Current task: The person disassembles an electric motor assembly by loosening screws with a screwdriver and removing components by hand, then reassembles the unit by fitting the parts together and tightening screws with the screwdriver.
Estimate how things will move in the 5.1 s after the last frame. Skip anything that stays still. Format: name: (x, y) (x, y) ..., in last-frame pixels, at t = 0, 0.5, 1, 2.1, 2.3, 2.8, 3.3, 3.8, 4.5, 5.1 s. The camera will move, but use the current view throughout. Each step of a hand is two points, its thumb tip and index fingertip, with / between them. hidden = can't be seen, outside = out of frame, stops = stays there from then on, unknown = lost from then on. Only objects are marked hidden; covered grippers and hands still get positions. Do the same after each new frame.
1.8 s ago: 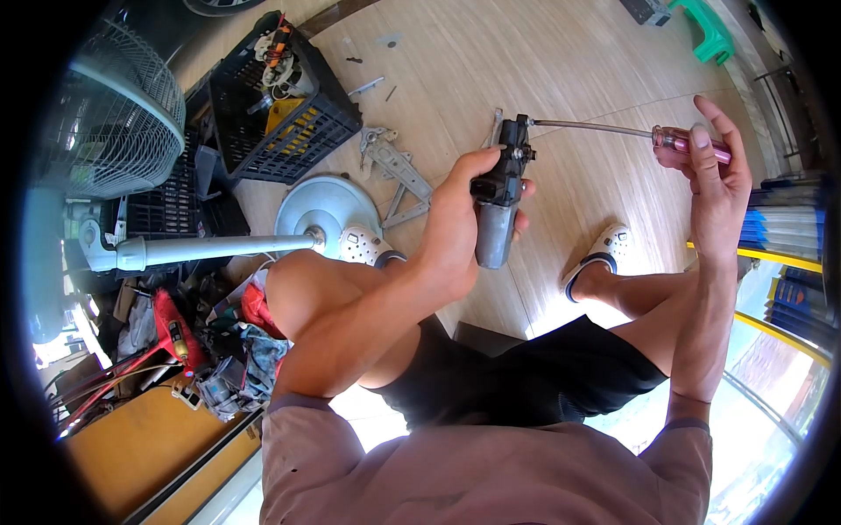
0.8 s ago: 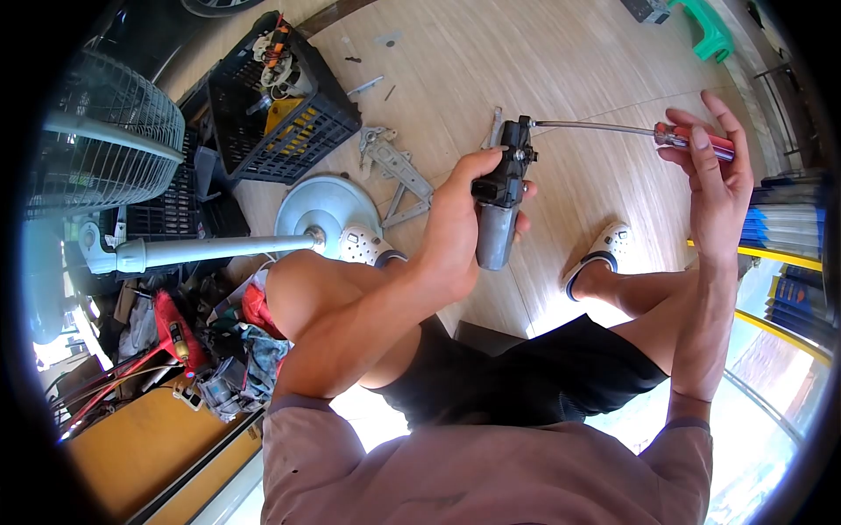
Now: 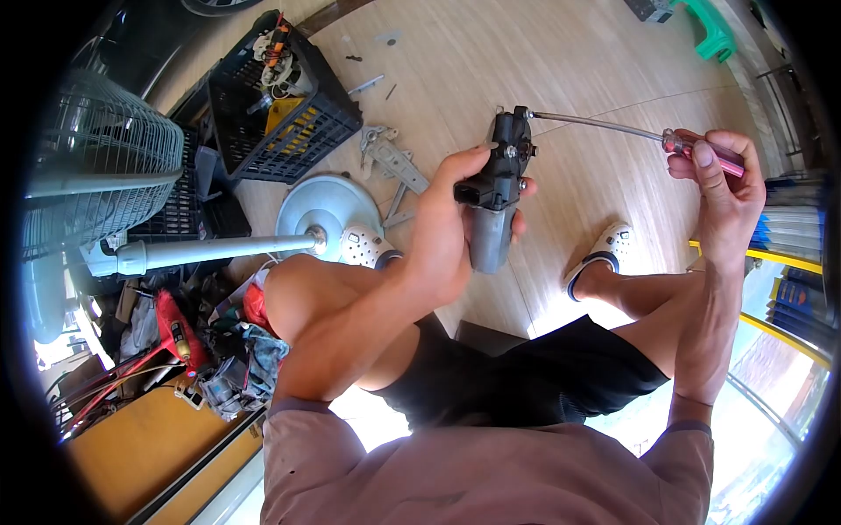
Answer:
red-handled screwdriver: (653, 136) (656, 135) (658, 139) (660, 145) (665, 146) (665, 149) (669, 142) stops
left hand: (474, 148)/(525, 165) (473, 141)/(522, 157) (475, 145)/(524, 154) (481, 146)/(524, 159) (482, 147)/(528, 160) (482, 152)/(527, 164) (483, 151)/(528, 165) (485, 151)/(531, 165) (496, 153)/(524, 170) (496, 151)/(524, 171)
right hand: (700, 151)/(702, 137) (712, 139)/(699, 144) (722, 137)/(697, 164) (740, 153)/(715, 121) (743, 155)/(730, 117) (740, 152)/(735, 116) (746, 155)/(741, 121) (739, 155)/(733, 118) (744, 157)/(748, 114) (738, 158)/(742, 117)

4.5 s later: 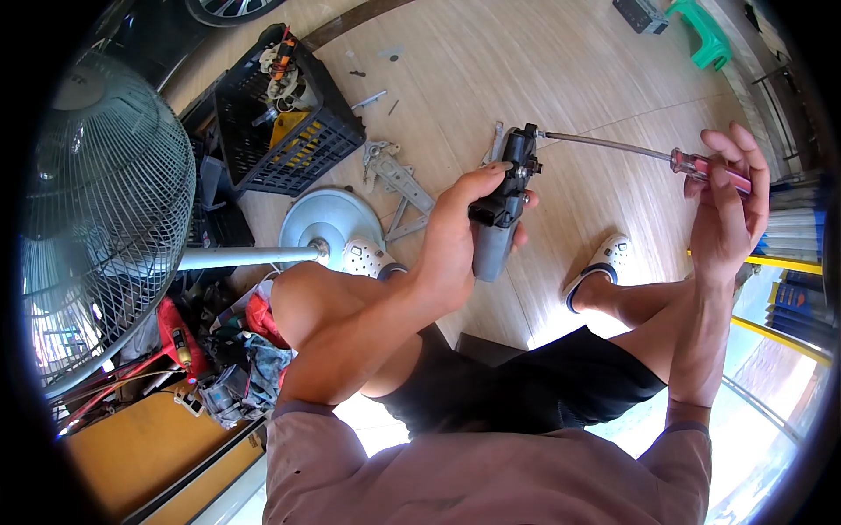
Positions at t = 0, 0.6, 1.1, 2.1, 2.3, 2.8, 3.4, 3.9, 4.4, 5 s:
black and silver electric motor: (503, 202) (503, 203) (504, 202) (563, 211) (563, 208) (562, 211) (562, 211) (552, 218) (553, 209) (533, 224)
red-handled screwdriver: (660, 155) (661, 157) (699, 153) (647, 208) (647, 205) (649, 207) (648, 214) (648, 225) (616, 229) hidden
left hand: (492, 167)/(520, 183) (492, 165)/(520, 184) (490, 166)/(523, 180) (556, 236)/(554, 177) (557, 232)/(556, 173) (553, 226)/(561, 181) (549, 219)/(562, 187) (537, 194)/(556, 182) (542, 195)/(545, 167) (516, 179)/(556, 202)
right hand: (731, 162)/(734, 120) (725, 163)/(729, 123) (761, 170)/(759, 138) (609, 186)/(601, 186) (606, 187)/(606, 179) (608, 186)/(611, 171) (602, 188)/(612, 174) (606, 198)/(609, 191) (579, 212)/(567, 223) (638, 191)/(628, 191)

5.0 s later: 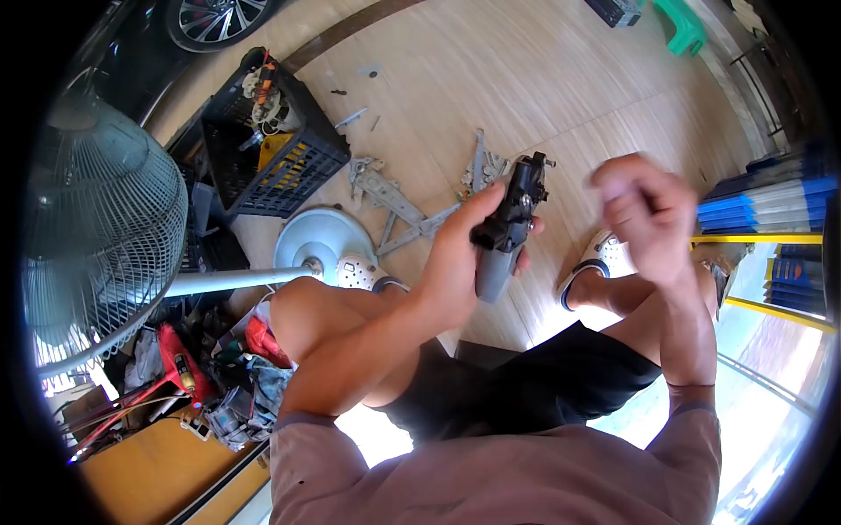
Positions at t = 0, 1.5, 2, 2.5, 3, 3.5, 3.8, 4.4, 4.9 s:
black and silver electric motor: (509, 226) (518, 227) (517, 225) (503, 217) (486, 222) (484, 208) (486, 207) stops
red-handled screwdriver: hidden (638, 183) (643, 184) (612, 176) (602, 179) (609, 177) (608, 181) (607, 176) (611, 173)
left hand: (487, 184)/(530, 202) (473, 181)/(541, 195) (470, 179)/(541, 194) (465, 176)/(525, 190) (461, 185)/(511, 202) (458, 166)/(507, 185) (466, 166)/(507, 187) (466, 170)/(508, 190) (469, 171)/(513, 193)
right hand: (607, 182)/(598, 184) (788, 172)/(756, 159) (791, 180)/(757, 152) (733, 145)/(679, 99) (646, 150)/(634, 136) (666, 158)/(655, 137) (665, 154)/(654, 128) (655, 165)/(652, 127) (662, 148)/(664, 112)

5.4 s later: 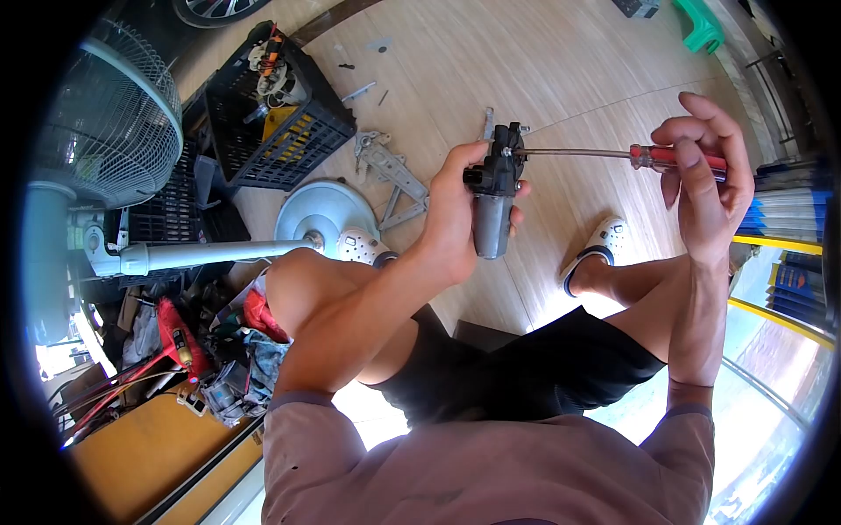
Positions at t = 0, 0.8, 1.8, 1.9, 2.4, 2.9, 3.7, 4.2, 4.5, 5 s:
black and silver electric motor: (495, 186) (497, 184) (490, 183) (491, 183) (494, 186) (493, 186) (493, 183) (488, 165) stops
red-handled screwdriver: (626, 155) (637, 154) (626, 154) (626, 153) (627, 155) (631, 152) (633, 143) (643, 148) (634, 154) (631, 153)
left hand: (477, 144)/(523, 169) (477, 142)/(518, 161) (468, 139)/(517, 163) (468, 139)/(517, 163) (473, 142)/(520, 165) (470, 141)/(521, 162) (468, 136)/(522, 160) (427, 116)/(515, 138) stops
right hand: (682, 141)/(686, 95) (676, 150)/(681, 100) (685, 143)/(688, 98) (681, 143)/(682, 100) (686, 141)/(688, 96) (689, 138)/(696, 90) (692, 144)/(704, 88) (706, 155)/(714, 97) (694, 156)/(703, 99) (692, 155)/(698, 100)

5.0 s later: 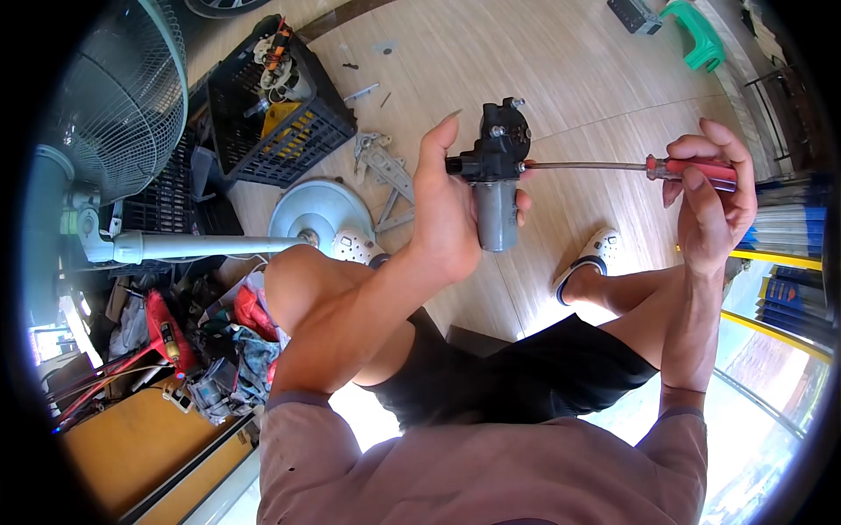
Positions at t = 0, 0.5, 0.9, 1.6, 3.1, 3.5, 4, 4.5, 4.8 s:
red-handled screwdriver: (639, 167) (638, 166) (639, 168) (642, 163) (622, 173) stops
left hand: (443, 119)/(523, 147) (444, 120)/(523, 148) (441, 118)/(521, 146) (433, 117)/(522, 139) (457, 124)/(508, 153) (470, 127)/(516, 155) stops
right hand: (695, 171)/(703, 120) (693, 171)/(700, 123) (693, 176)/(701, 129) (702, 169)/(707, 127) (675, 162)/(668, 126) (690, 150)/(683, 113) (685, 166)/(677, 127) (687, 152)/(687, 112) (684, 160)/(681, 119)

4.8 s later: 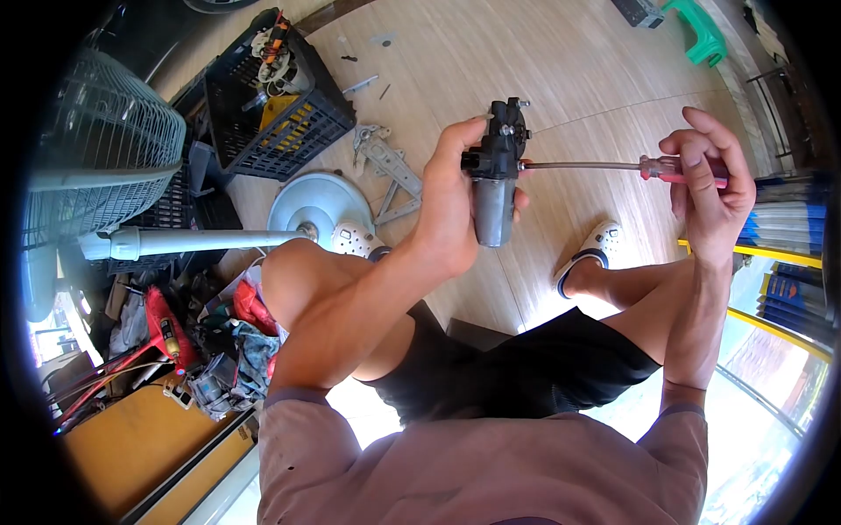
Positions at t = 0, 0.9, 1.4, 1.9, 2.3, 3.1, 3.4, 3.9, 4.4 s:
red-handled screwdriver: (633, 165) (632, 167) (633, 167) (632, 164) (632, 164) (643, 159) (681, 175) (591, 198) (583, 197)
right hand: (690, 152)/(687, 111) (693, 155)/(687, 113) (690, 157)/(689, 111) (690, 153)/(694, 107) (690, 154)/(691, 111) (706, 153)/(708, 107) (735, 136)/(726, 106) (551, 185)/(551, 166) (545, 180)/(547, 166)

